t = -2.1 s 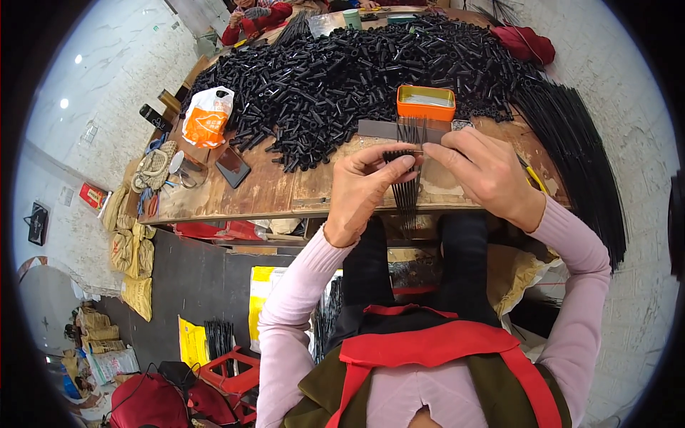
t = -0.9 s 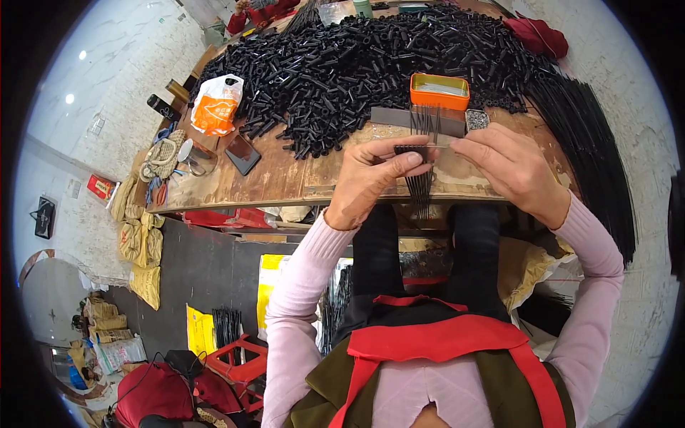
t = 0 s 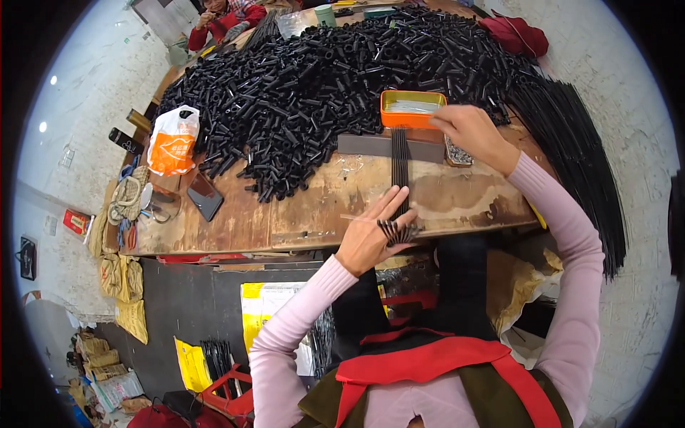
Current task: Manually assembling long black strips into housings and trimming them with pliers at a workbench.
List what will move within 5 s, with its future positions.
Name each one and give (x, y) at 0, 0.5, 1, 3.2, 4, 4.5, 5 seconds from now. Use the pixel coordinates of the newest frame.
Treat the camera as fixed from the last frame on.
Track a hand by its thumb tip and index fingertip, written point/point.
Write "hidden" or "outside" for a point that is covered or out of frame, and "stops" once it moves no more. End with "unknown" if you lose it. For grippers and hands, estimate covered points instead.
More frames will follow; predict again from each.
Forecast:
bundle of long black strips: (400, 187) (402, 201) (400, 202) hidden (400, 201) stops
thin silver wire: (377, 221) (408, 292) (377, 292) hidden (365, 290) (367, 290) (402, 288)
left hand: (406, 246)/(417, 212) (385, 227)/(423, 201) (391, 225)/(417, 200) unknown
right hand: (437, 124)/(440, 121) (421, 100)/(419, 98) (433, 147)/(419, 133) (430, 143)/(417, 131) (431, 143)/(418, 132) (424, 133)/(420, 128) (421, 133)/(415, 128)

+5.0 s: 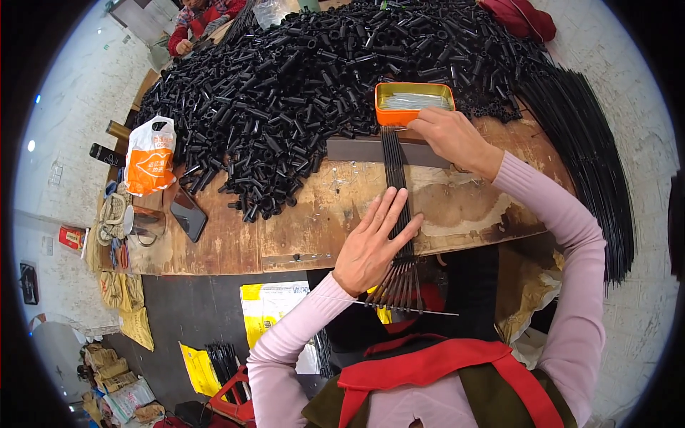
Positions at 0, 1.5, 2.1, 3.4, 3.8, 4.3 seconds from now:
bundle of long black strips: (399, 214) (404, 203) (406, 201) hidden (404, 261) (412, 248)
thin silver wire: (405, 308) (435, 267) (444, 258) hidden hidden hidden
thin silver wire: (399, 127) (398, 126) (398, 127) (394, 137) (387, 140) (394, 144)
left hand: (395, 244)/(420, 214) (406, 262)/(429, 214) (412, 262)/(428, 214) unknown
right hand: (423, 133)/(416, 127) (414, 131)/(412, 124) (419, 125)/(414, 119) (437, 146)/(420, 134) (438, 146)/(422, 135) (423, 138)/(417, 133)

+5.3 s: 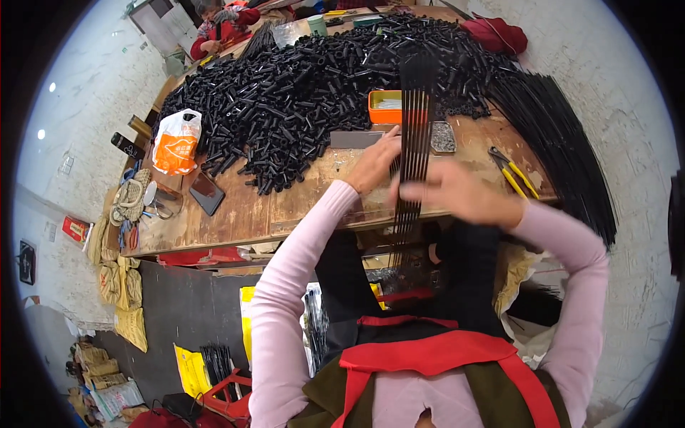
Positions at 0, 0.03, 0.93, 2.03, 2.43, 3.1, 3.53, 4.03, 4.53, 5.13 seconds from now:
bundle of long black strips: (411, 177) (415, 156) (468, 179) (406, 223) (403, 224) (409, 223) (398, 237) (401, 319) (399, 328) (400, 328)
black plastic cap housing: hidden hidden hidden hidden hidden hidden (389, 152) (309, 237) (321, 253) (324, 269)
black plastic tube housing: hidden hidden hidden hidden hidden hidden (407, 173) (376, 214) (347, 252) (347, 259)
left hand: (398, 156)/(405, 148) (393, 149)/(399, 143) (412, 189)/(410, 153) (318, 157)/(320, 156) (299, 101)/(303, 99) (315, 120)/(300, 119) (413, 161)/(413, 162) (329, 226)/(336, 222) (332, 241)/(339, 235) (342, 261)/(347, 257)
right hand: (402, 204)/(389, 201) (400, 177)/(386, 178) (437, 69)/(428, 94) (400, 234)/(397, 227) (399, 237)/(395, 230) (403, 232)/(398, 226) (409, 232)/(389, 237) (384, 292)/(380, 290) stops

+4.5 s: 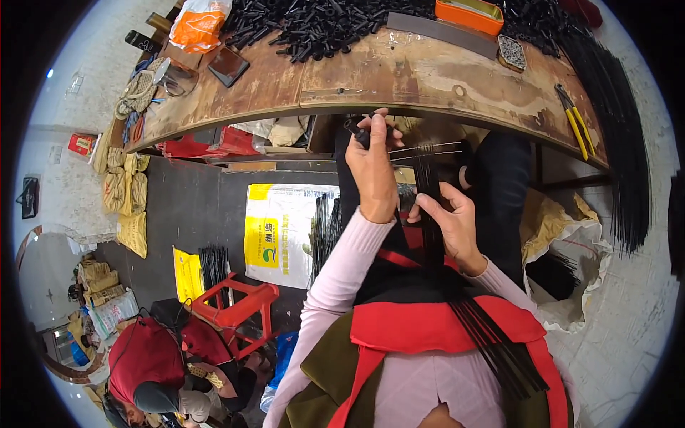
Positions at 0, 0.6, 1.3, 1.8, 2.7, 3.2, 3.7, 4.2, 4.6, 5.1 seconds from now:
black plastic cap housing: (358, 132) (359, 150) (368, 148) (365, 151) (367, 155) (367, 165) (371, 168) (379, 168) (367, 119) (410, 118)
black plastic tube housing: (390, 136) (389, 143) (399, 139) (397, 140) (404, 145) (404, 147) (405, 152) (409, 153) (410, 150) (414, 147)
left hand: (375, 119)/(383, 116) (383, 143)/(388, 142) (395, 143)/(401, 134) (396, 146)/(399, 134) (398, 151)/(403, 142) (403, 165)/(402, 145) (401, 166)/(404, 148) (404, 164)/(423, 159) (403, 104)/(417, 94) (407, 131)/(410, 120)
right hand: (420, 199)/(415, 196) (422, 197)/(417, 194) (423, 198)/(419, 192) (423, 197)/(418, 190) (420, 196)/(417, 192) (421, 191)/(416, 185) (424, 188)/(412, 181) (427, 187)/(413, 178) (427, 189)/(413, 174) (428, 189)/(413, 169)

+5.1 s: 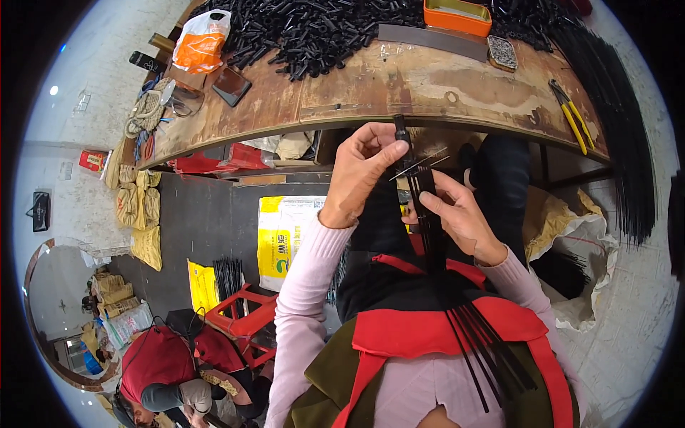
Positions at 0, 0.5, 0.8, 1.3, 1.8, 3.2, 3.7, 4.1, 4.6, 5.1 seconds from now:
bundle of long black strips: (432, 241) (430, 239) (430, 239) (430, 237) (432, 236) (427, 235) (409, 210) (393, 205) (394, 195) (389, 187)
thin silver wire: (422, 169) (421, 169) (420, 168) (422, 167) (425, 165) (418, 164) (421, 155) (413, 151) (401, 140) (403, 139)
thin silver wire: (417, 164) (416, 163) (415, 163) (417, 164) (420, 160) (416, 159) (421, 146) (412, 146) (398, 136) (399, 135)
black plastic cap housing: (400, 128) (394, 127) (394, 128) (396, 128) (395, 131) (385, 139) (376, 122) (364, 120) (352, 113) (353, 115)
black plastic tube housing: (407, 156) (405, 154) (403, 154) (403, 155) (402, 158) (396, 163) (387, 150) (376, 147) (370, 142) (370, 143)
left hand: (397, 142)/(401, 130) (397, 145)/(399, 134) (398, 145)/(394, 134) (396, 147)/(396, 131) (398, 154)/(392, 134) (393, 178)/(383, 138) (388, 178)/(379, 151) (381, 166)/(382, 148) (355, 142)/(372, 134) (367, 149)/(375, 136)
right hand: (422, 196)/(408, 178) (421, 196)/(408, 176) (420, 196)/(406, 177) (422, 194)/(407, 178) (424, 193)/(407, 178) (417, 196)/(400, 188) (409, 188)/(397, 168) (401, 188)/(398, 174) (397, 176)/(392, 164) (399, 173)/(396, 163)

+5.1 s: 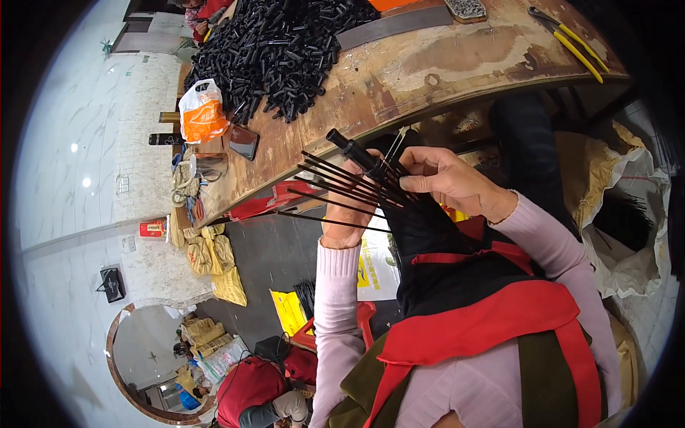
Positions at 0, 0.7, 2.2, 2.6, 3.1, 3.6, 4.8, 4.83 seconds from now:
bundle of long black strips: (398, 199) (397, 210) (396, 191) (395, 187) (394, 189) (395, 185) (396, 194) (399, 192)
black plastic cap housing: (341, 142) (343, 145) (364, 111) (360, 108) (359, 107) (349, 109) (370, 145) (374, 141)
black plastic tube housing: (366, 163) (368, 166) (384, 137) (380, 134) (380, 134) (373, 134) (390, 163) (394, 159)
left hand: (365, 171)/(372, 152) (376, 179)/(383, 160) (406, 162)/(390, 156) (400, 156)/(391, 149) (396, 157)/(391, 144) (405, 155)/(398, 144) (422, 177)/(426, 173) (425, 178)/(430, 173)
right hand: (402, 184)/(398, 174) (406, 196)/(403, 185) (414, 173)/(416, 162) (409, 170)/(414, 155) (408, 162)/(411, 149) (414, 165)/(411, 152) (427, 189)/(404, 183) (433, 190)/(411, 184)

